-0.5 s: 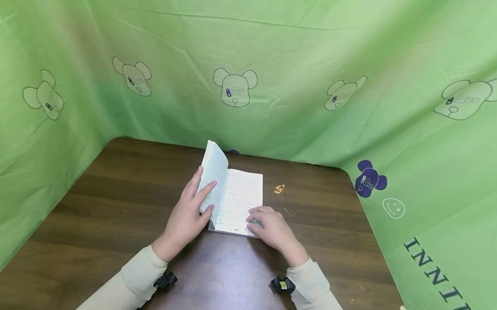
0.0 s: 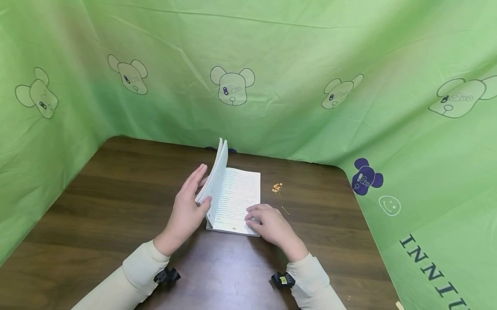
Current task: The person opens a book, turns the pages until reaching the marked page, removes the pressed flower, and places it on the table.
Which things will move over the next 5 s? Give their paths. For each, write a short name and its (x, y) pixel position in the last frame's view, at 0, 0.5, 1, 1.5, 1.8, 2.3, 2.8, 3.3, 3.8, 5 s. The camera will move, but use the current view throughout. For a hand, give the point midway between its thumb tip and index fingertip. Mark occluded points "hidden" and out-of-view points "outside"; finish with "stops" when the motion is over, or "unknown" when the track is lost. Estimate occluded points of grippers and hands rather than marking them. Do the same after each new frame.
left hand: (222, 183) (228, 186) (238, 195) (249, 202) (254, 210) (253, 218) (250, 221) (250, 226) stops
right hand: (259, 222) (260, 207) (267, 182) (270, 176) (269, 176) (268, 186) (271, 192) (275, 193) (278, 195) (270, 213)

